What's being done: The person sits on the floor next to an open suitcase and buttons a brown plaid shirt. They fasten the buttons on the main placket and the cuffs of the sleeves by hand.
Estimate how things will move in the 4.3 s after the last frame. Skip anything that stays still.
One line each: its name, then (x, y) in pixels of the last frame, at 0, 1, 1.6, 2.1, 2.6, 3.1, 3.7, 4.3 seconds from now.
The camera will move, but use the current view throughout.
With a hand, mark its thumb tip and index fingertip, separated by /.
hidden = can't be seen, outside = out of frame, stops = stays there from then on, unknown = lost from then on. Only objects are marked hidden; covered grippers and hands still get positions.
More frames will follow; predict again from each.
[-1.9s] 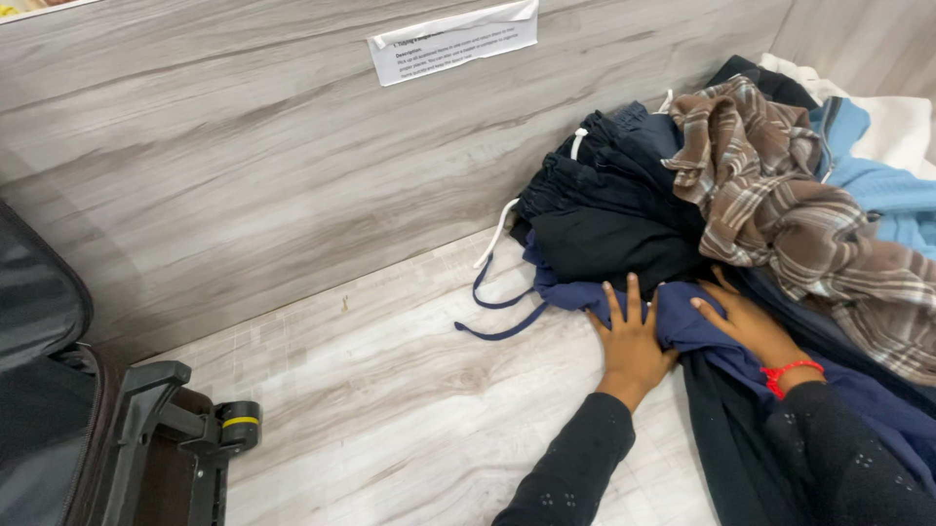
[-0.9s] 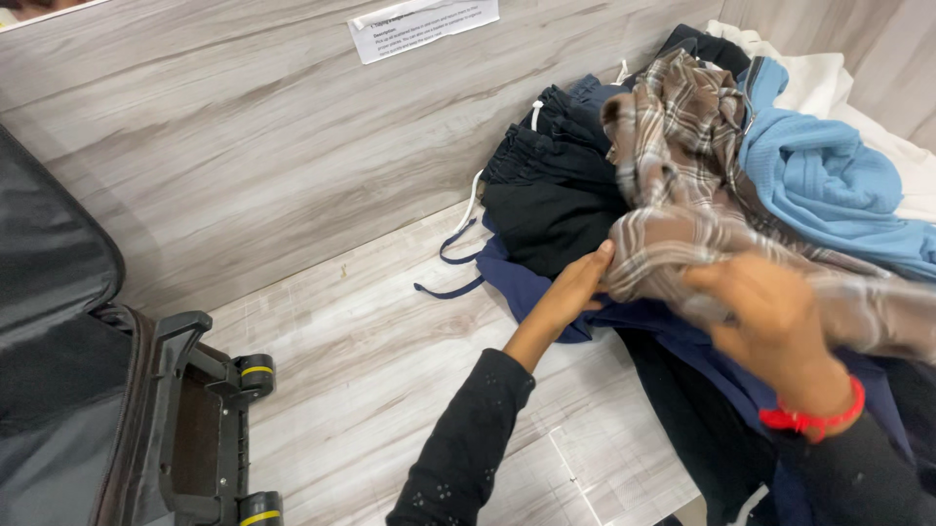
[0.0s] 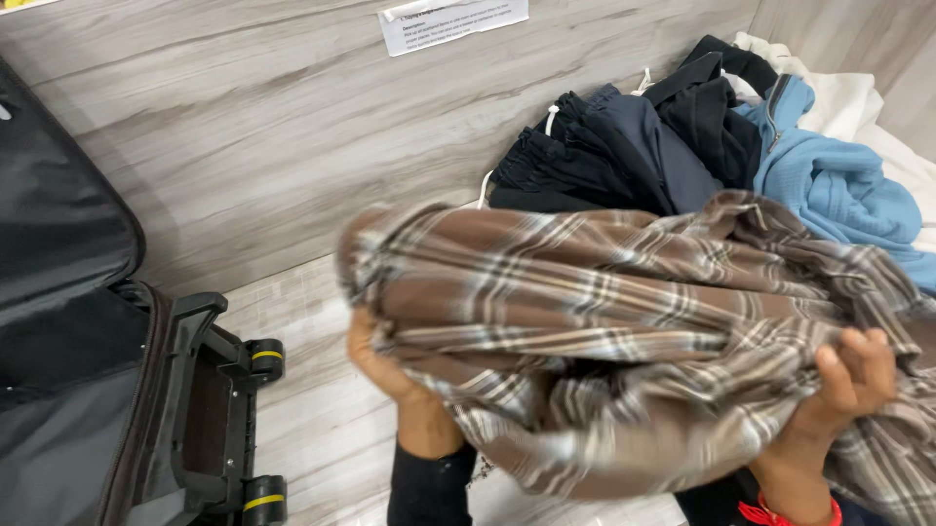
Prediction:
brown plaid shirt: (643, 329) (403, 350) (527, 384) (474, 369) (545, 347) (564, 340) (512, 402) (515, 359)
left hand: (372, 300)/(393, 268) (309, 394)/(195, 324) (316, 309)/(306, 306) (392, 365)/(384, 352) (369, 355)/(372, 340) (495, 388)/(488, 349) (544, 447)/(548, 431) (404, 373)/(407, 353)
right hand: (708, 390)/(808, 354) (522, 384)/(507, 337) (652, 218)/(658, 178) (629, 323)/(613, 304) (644, 245)/(644, 219) (529, 381)/(521, 347) (748, 388)/(723, 361) (594, 454)/(573, 434)

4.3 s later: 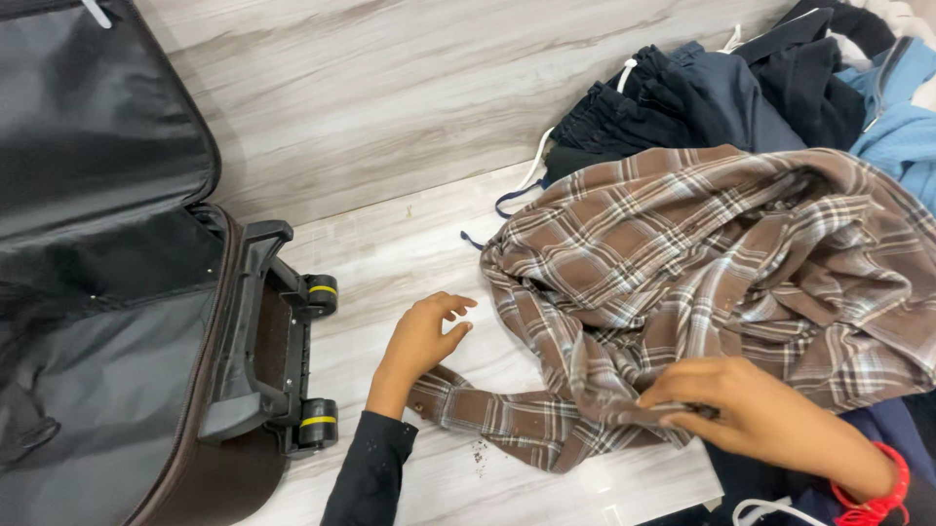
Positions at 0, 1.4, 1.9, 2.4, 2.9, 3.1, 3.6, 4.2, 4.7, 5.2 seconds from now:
brown plaid shirt: (709, 285) (706, 304) (714, 293) (700, 284) (697, 293) (693, 293) (665, 293) (665, 295) (674, 294) (686, 301)
left hand: (471, 320)/(474, 300) (448, 312)/(460, 299) (443, 289)/(446, 287) (498, 341)/(492, 296) (575, 330)/(606, 299) (524, 319)/(517, 294) (414, 263)/(428, 260) (527, 325)/(509, 296) (530, 330)/(530, 301) (532, 328)/(525, 319)
right hand: (668, 425)/(647, 402) (638, 439)/(609, 434) (720, 393)/(737, 363) (702, 418)/(693, 398) (609, 485)/(589, 475) (600, 478)/(584, 469) (673, 417)/(659, 399) (532, 321)/(528, 304) (543, 327)/(543, 315) (543, 329)/(546, 316)

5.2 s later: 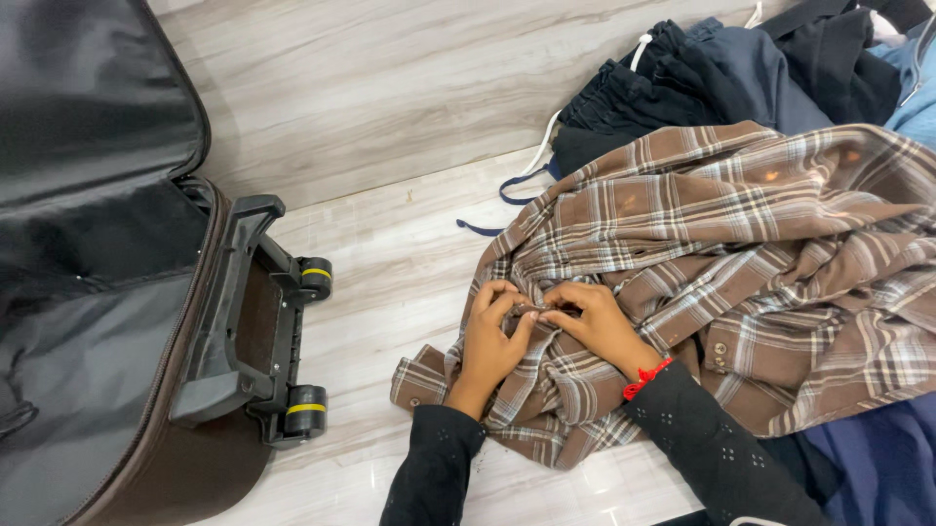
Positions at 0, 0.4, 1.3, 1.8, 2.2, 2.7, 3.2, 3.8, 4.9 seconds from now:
brown plaid shirt: (695, 285) (703, 282) (695, 283) (690, 283) (694, 281) (689, 280) (677, 281) stops
left hand: (532, 313)/(525, 305) (518, 298)/(509, 295) (540, 327)/(533, 313) (534, 327)/(531, 314) (539, 330)/(529, 320) (535, 323)/(527, 307) (572, 329)/(553, 339) (558, 333)/(550, 332) (535, 321)/(531, 305)
right hand: (544, 316)/(547, 302) (540, 331)/(543, 318) (543, 323)/(549, 309) (541, 331)/(547, 320) (546, 318)/(549, 307) (551, 307)/(542, 298) (574, 299)/(567, 295) (557, 304)/(550, 290) (548, 310)/(544, 300)

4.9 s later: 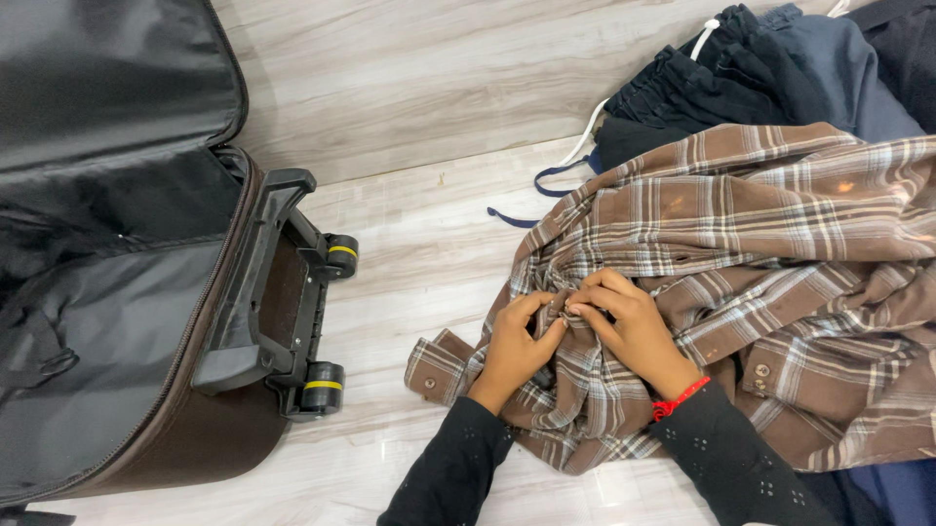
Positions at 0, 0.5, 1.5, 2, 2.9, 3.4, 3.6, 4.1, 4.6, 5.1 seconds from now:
left hand: (563, 319)/(560, 301) (558, 312)/(555, 301) (567, 311)/(569, 306) (570, 324)/(565, 308) (574, 328)/(563, 328) (571, 327)/(559, 325) (571, 327)/(563, 320) (575, 321)/(570, 306) (568, 323)/(564, 316) (556, 316)/(546, 310)
right hand: (577, 308)/(574, 298) (578, 312)/(577, 302) (584, 327)/(578, 310) (583, 321)/(578, 299) (584, 315)/(576, 303) (583, 329)/(577, 308) (584, 317)/(582, 302) (589, 314)/(584, 298) (577, 316)/(577, 303) (572, 318)/(572, 307)

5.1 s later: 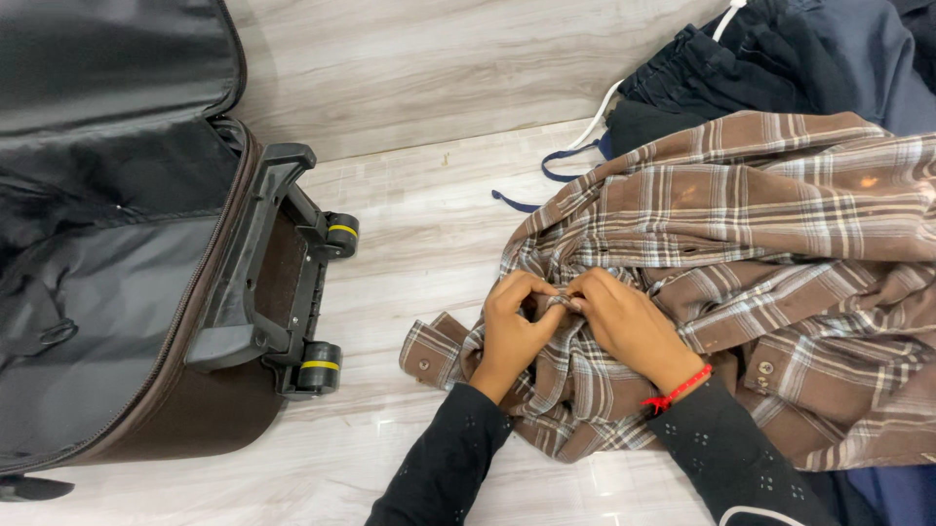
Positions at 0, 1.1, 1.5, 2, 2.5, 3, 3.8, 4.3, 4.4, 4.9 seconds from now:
brown plaid shirt: (717, 278) (698, 274) stops
left hand: (558, 302)/(548, 296) (536, 291)/(546, 291) (476, 289)/(507, 275) (550, 321)/(546, 281) (540, 298)/(542, 299) (550, 318)/(525, 328) (554, 313)/(547, 300) (557, 314)/(551, 309) stops
right hand: (575, 305)/(575, 294) (596, 314)/(577, 308) (581, 306)/(567, 295) (584, 291)/(575, 281) (555, 317)/(547, 308) (564, 304)/(556, 293) (568, 299)/(556, 292) (568, 301)/(562, 306) stops

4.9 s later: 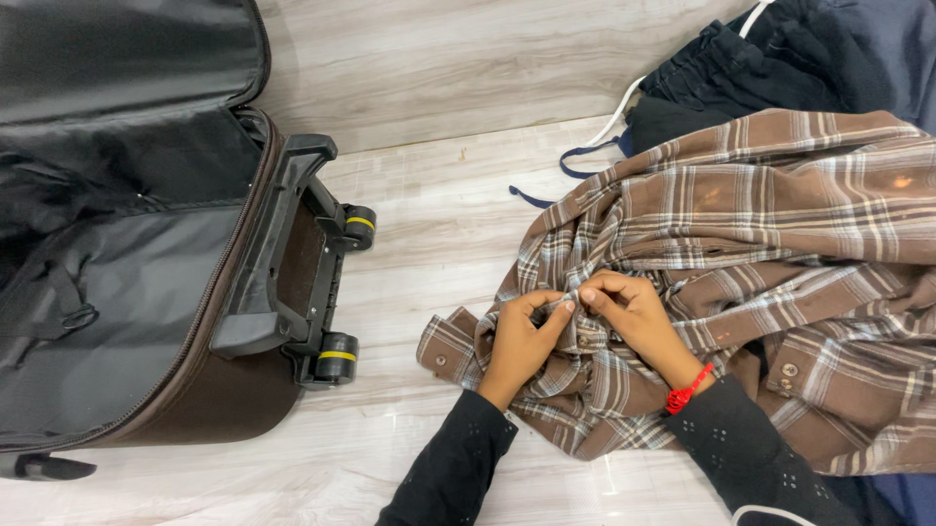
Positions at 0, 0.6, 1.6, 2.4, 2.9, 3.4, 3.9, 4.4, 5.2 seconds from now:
brown plaid shirt: (724, 278) (722, 279) (686, 269) (717, 264) (706, 264) (701, 270) (709, 271) (713, 272) (718, 269)
left hand: (572, 303)/(572, 302) (565, 300)/(567, 301) (540, 303)/(547, 294) (576, 312)/(563, 290) (546, 307)/(559, 301) (585, 337)/(567, 314) (552, 310)/(554, 302) (564, 309)/(562, 300) (573, 307)/(573, 302)
right hand: (583, 299)/(577, 299) (579, 301)/(574, 295) (733, 209)/(737, 201) (653, 298)/(643, 281) (623, 302)/(623, 293) (610, 315)/(613, 313) (607, 323)/(610, 320) (609, 327)/(608, 316) (608, 322)/(611, 304)

